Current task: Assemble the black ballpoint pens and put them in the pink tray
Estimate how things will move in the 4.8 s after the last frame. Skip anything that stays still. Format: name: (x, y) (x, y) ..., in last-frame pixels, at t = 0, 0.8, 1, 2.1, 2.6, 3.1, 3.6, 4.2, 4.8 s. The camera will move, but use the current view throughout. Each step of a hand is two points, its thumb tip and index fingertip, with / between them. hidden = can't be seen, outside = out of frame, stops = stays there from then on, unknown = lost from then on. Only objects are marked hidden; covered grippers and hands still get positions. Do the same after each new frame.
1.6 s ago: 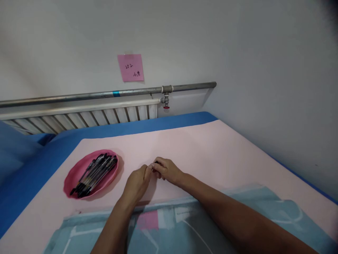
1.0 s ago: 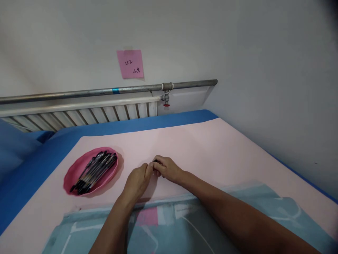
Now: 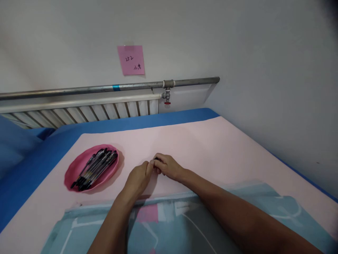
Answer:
left hand: (153, 161)/(153, 172) (153, 161)/(153, 171) (153, 161)/(152, 171) (153, 162)/(152, 172) (153, 167)/(151, 171) (151, 166)/(150, 168) (150, 163)/(151, 164) (152, 163)/(153, 164) (152, 164)/(154, 164)
right hand: (153, 162)/(154, 166) (154, 162)/(154, 166) (154, 162)/(154, 166) (154, 160)/(155, 167) (153, 159)/(155, 166) (154, 157)/(155, 164) (154, 155)/(155, 161) (159, 149)/(157, 157) (155, 152)/(156, 159)

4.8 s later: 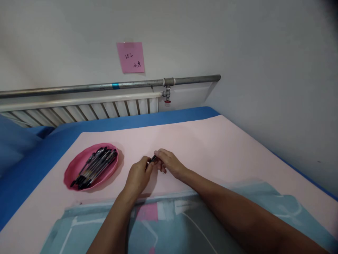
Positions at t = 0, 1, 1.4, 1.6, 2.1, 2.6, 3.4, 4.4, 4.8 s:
black ballpoint pen: (153, 159) (153, 158) (153, 161) (153, 161) (154, 163) (154, 164) stops
right hand: (155, 151)/(156, 158) (153, 157)/(154, 158) (155, 155)/(154, 158) (152, 159)/(152, 159) (153, 158)/(152, 161) stops

